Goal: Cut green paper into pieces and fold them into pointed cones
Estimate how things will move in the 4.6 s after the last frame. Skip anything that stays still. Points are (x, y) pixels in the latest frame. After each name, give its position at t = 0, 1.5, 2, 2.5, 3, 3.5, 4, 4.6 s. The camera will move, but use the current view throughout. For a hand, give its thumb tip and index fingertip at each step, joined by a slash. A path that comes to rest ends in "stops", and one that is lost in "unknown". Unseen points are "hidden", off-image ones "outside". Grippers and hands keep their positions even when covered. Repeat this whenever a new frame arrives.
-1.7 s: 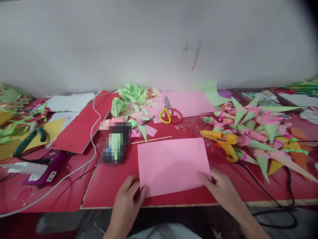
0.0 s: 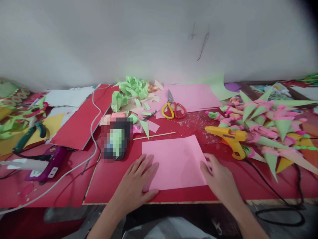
left hand: (155, 189)/(158, 163) (156, 185)/(158, 162) (150, 182)/(170, 179) (180, 197)/(187, 180) (198, 219)/(203, 188) (200, 218)/(204, 185) (198, 220)/(199, 185) (155, 212)/(165, 187)
right hand: (202, 162)/(201, 158) (189, 142)/(192, 145) stops

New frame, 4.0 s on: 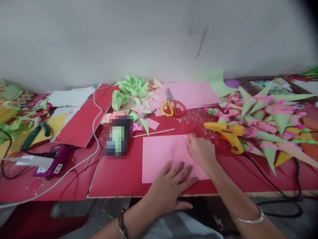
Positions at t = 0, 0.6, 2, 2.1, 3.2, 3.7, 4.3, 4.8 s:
pink paper sheet: (172, 155) (173, 158) (175, 158) (175, 158) (171, 160) (174, 164) (183, 199) (169, 194)
left hand: (196, 211)/(198, 178) (155, 204)/(165, 181) (133, 198)/(145, 185) (133, 197)/(145, 185) (141, 194)/(149, 179) (158, 190)/(162, 189) (157, 185)/(159, 183) (140, 170)/(142, 172)
right hand: (189, 139)/(191, 140) (189, 139)/(191, 141) (160, 205)/(156, 184) (167, 206)/(163, 185) (208, 185)/(199, 171) (185, 193)/(174, 188) (207, 161)/(203, 171) (212, 162)/(203, 158)

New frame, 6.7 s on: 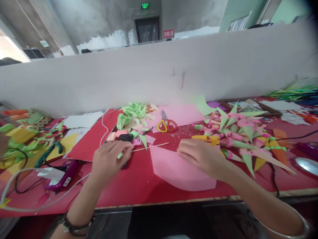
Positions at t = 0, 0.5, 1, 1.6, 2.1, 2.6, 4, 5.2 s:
pink paper sheet: (181, 170) (162, 184) (154, 172) (168, 149) (158, 148) (162, 157) (150, 163) (146, 167)
left hand: (131, 148)/(132, 148) (159, 162)/(155, 170) (140, 160)/(138, 165) (119, 147)/(121, 148) (154, 153)/(159, 144) (171, 169)/(166, 154) (157, 117)/(155, 121) (150, 127)/(147, 133)
right hand: (178, 152)/(182, 160) (172, 160)/(173, 167) (204, 142)/(197, 142) (195, 141)/(191, 147) (173, 147)/(178, 138) (161, 182)/(162, 162) (200, 137)/(193, 137) (199, 142)/(195, 145)

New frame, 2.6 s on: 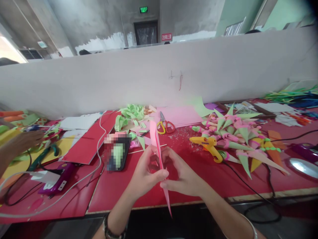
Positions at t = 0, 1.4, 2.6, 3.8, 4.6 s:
pink paper sheet: (160, 159) (147, 165) (143, 169) (137, 169) (134, 170)
pink paper half sheet: hidden (182, 150) (181, 155) (185, 157) (194, 159)
left hand: (168, 172)/(163, 156) (155, 119)/(152, 123) (148, 129)/(144, 135) (117, 148)/(116, 151) (109, 153)/(110, 155)
right hand: (159, 184)/(160, 165) (197, 139)/(190, 139) (197, 144)/(192, 147) (204, 150)/(200, 148) (216, 152)/(213, 154)

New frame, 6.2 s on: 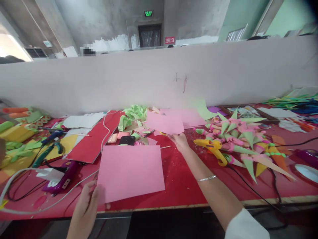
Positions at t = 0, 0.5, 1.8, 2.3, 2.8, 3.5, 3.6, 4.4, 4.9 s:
pink paper sheet: (132, 172) (137, 175) (172, 172) (172, 174) (167, 174) stops
pink paper half sheet: (165, 122) (181, 118) stops
left hand: (101, 187)/(100, 185) (109, 186)/(108, 185) (150, 187)/(149, 194) (158, 186)/(159, 190) (157, 185)/(156, 175) (159, 183)/(157, 175) (159, 183)/(156, 173) stops

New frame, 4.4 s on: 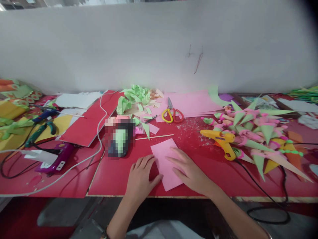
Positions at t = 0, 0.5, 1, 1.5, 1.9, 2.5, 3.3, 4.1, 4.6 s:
pink paper sheet: (168, 163) (170, 165) (169, 165) (169, 165) (169, 163) (172, 163) (173, 166) (180, 173) (178, 179)
left hand: (159, 174)/(157, 159) (159, 174)/(156, 159) (159, 174)/(157, 160) (161, 177)/(157, 162) (161, 176)/(156, 161) (162, 175)/(156, 158) (182, 165)/(181, 147) (175, 149)/(175, 146) (169, 156)/(161, 169)
right hand: (174, 169)/(165, 158) (171, 162)/(164, 151) (172, 162)/(163, 151) (172, 163)/(164, 151) (179, 171)/(173, 153) (202, 191)/(189, 176) (204, 201)/(191, 178) (188, 156)/(183, 151) (184, 158)/(184, 163)

